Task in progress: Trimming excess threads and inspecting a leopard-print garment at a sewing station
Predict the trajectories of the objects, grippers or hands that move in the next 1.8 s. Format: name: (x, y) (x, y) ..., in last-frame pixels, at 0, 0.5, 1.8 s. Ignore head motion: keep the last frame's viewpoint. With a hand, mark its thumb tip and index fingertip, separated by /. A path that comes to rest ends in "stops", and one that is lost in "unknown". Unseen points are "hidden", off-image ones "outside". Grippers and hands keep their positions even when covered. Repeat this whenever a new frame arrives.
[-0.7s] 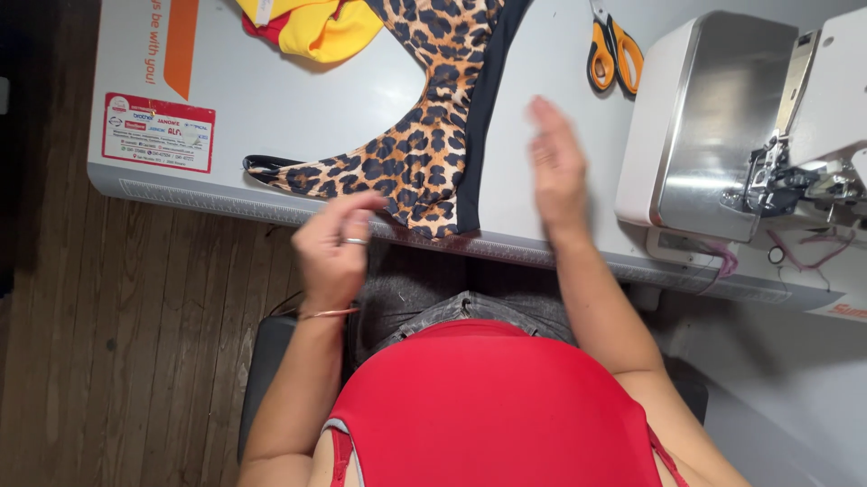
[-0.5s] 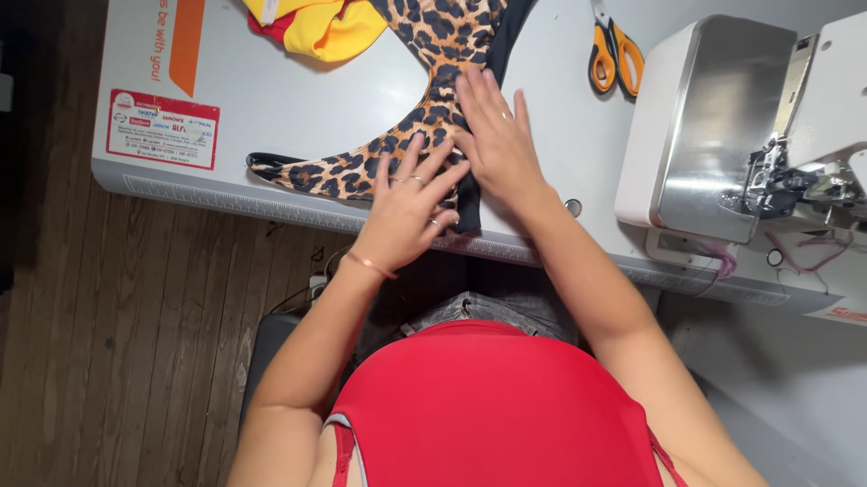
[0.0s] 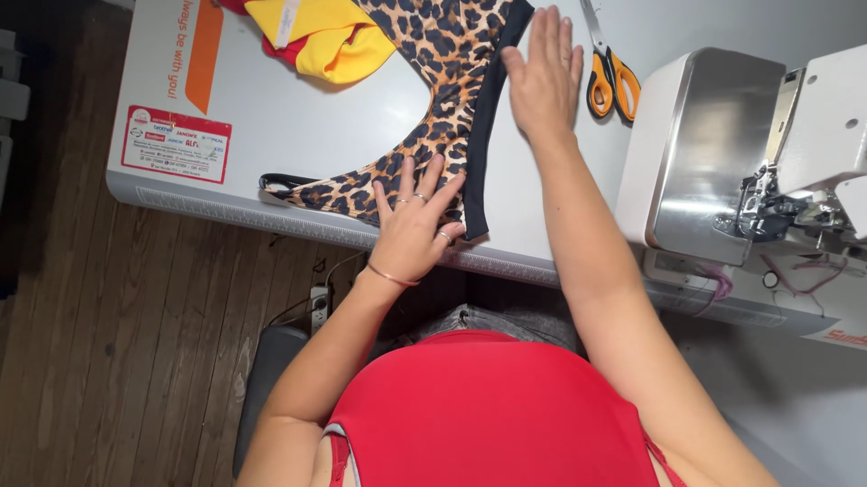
left hand: (456, 227)/(459, 175) (318, 182)/(283, 144) (419, 221)/(441, 267)
right hand: (506, 49)/(544, 11) (562, 56)/(590, 18) (531, 32)/(506, 20)

